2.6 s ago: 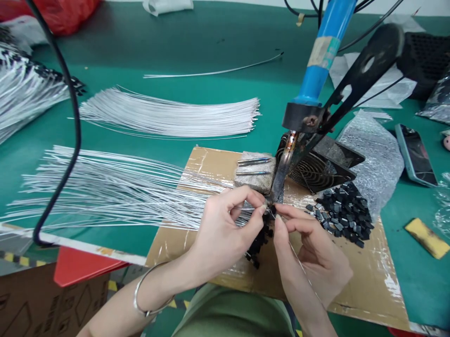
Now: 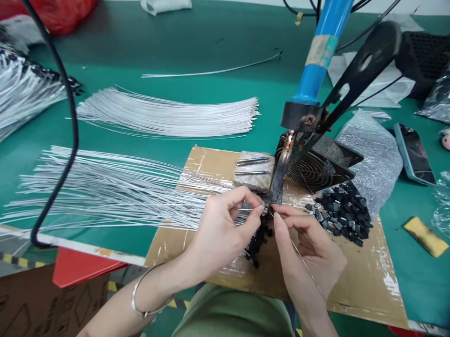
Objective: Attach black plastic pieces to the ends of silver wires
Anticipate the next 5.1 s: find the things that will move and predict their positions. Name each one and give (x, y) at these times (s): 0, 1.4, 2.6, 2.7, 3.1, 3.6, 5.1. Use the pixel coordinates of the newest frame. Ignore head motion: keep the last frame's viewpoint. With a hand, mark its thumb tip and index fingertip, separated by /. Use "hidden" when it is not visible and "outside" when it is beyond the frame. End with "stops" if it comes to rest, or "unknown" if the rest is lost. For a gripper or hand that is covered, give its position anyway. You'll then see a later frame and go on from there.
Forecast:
thin solder wire: (302, 259) (355, 242) (354, 247) (361, 255) (290, 278) (301, 283) (304, 267)
silver wire: hidden (154, 138) (143, 139) (134, 141) (144, 180) (144, 190) (150, 197)
left hand: (259, 208)/(260, 215) (213, 131)/(211, 135) (204, 133)/(201, 138) (200, 146)/(194, 152) (214, 219)/(200, 229) (216, 221)/(204, 231) (260, 228)/(251, 239)
right hand: (276, 219)/(277, 229) (365, 229)/(341, 229) (366, 234)/(338, 233) (385, 245)/(339, 237) (265, 243)/(258, 257) (266, 240)/(258, 252) (277, 233)/(263, 231)

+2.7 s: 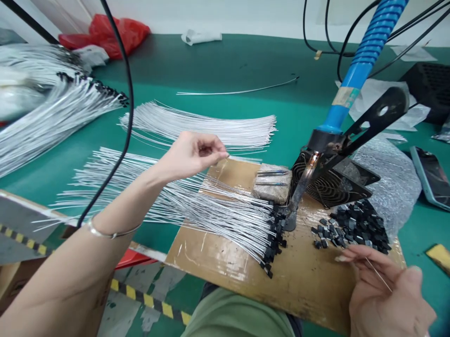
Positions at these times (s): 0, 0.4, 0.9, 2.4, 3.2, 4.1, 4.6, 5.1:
thin solder wire: (380, 275) (309, 286) (320, 292) (322, 279) (322, 272) stops
silver wire: (179, 150) (187, 183) (186, 191) (189, 197) (185, 202) (182, 203) stops
left hand: (228, 157)/(223, 162) (239, 222)/(226, 230) (240, 225)/(229, 233) (279, 236)/(269, 246) (278, 240)/(269, 252) (276, 235)/(272, 244) (276, 233)/(272, 243) (274, 235)/(273, 247)
right hand: (405, 266)/(355, 254) (285, 250)/(277, 264) (286, 247)/(276, 260) (294, 242)/(281, 239) (285, 245)/(278, 248) (291, 241)/(282, 240) (285, 241)/(281, 238) (287, 242)/(282, 245)

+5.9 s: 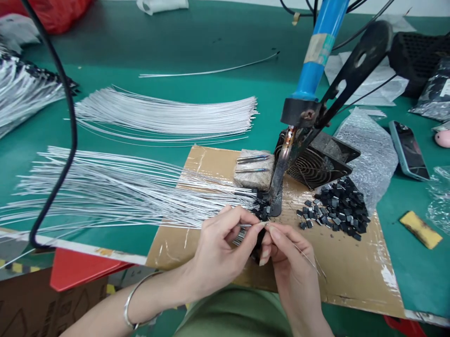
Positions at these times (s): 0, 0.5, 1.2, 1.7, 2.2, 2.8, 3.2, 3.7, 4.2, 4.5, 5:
thin solder wire: (303, 255) (349, 277) (351, 271) (317, 256) (309, 260) (302, 245) (300, 250) (303, 247) (306, 245) stops
silver wire: (144, 204) (146, 202) (147, 202) (149, 202) (152, 202) (153, 198) (154, 196) (157, 192) stops
small black plastic piece: (302, 226) (303, 225) (309, 225) (272, 220) (266, 222) (266, 215) (267, 207) (269, 201) stops
left hand: (255, 222)/(256, 234) (257, 219)/(259, 225) (257, 219)/(260, 228) (259, 221)/(261, 230) (264, 221)/(263, 233) (261, 215)/(260, 225) (262, 209)/(260, 219) (264, 201)/(263, 208) stops
right hand: (271, 229)/(265, 232) (305, 227)/(305, 221) (311, 223)/(308, 220) (278, 222)/(273, 218) (271, 225)/(264, 218) (301, 226)/(291, 218) (287, 226)/(285, 238) (282, 220)/(285, 234) stops

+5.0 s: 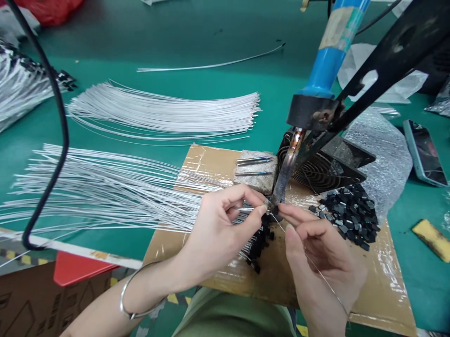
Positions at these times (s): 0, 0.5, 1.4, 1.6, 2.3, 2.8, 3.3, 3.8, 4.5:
thin solder wire: (311, 262) (313, 264) (310, 266) (309, 267) (306, 269) (305, 270) stops
right hand: (285, 229)/(289, 245) (286, 227)/(288, 244) (285, 228)/(286, 244) (285, 228)/(286, 244) (283, 229)/(283, 243) (281, 228)/(282, 241) (282, 229)/(281, 240) stops

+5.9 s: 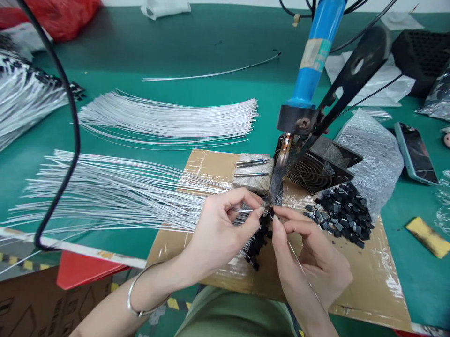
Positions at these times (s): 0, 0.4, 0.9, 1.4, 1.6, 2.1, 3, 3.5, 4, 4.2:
thin solder wire: (300, 266) (299, 266) (299, 266) (299, 266) (301, 264) (365, 252) (361, 252) (360, 252) (302, 278) (293, 274)
silver wire: hidden hidden hidden hidden hidden hidden (158, 141) (142, 142) (144, 185) (152, 196)
left hand: (261, 208)/(261, 217) (261, 209)/(263, 218) (260, 209)/(263, 219) (259, 209)/(262, 219) (261, 211)/(261, 221) (242, 209)/(250, 214) (224, 140)/(228, 147) (201, 141)/(201, 146) (227, 223)/(220, 240) (236, 233)/(232, 248)
right hand: (277, 221)/(275, 232) (274, 224)/(274, 230) (273, 224)/(275, 229) (273, 223)/(274, 228) (276, 222)/(276, 232) (405, 250)/(341, 225) (385, 242)/(340, 233) (380, 242)/(342, 238) (279, 252)/(271, 256) (256, 247)/(256, 262)

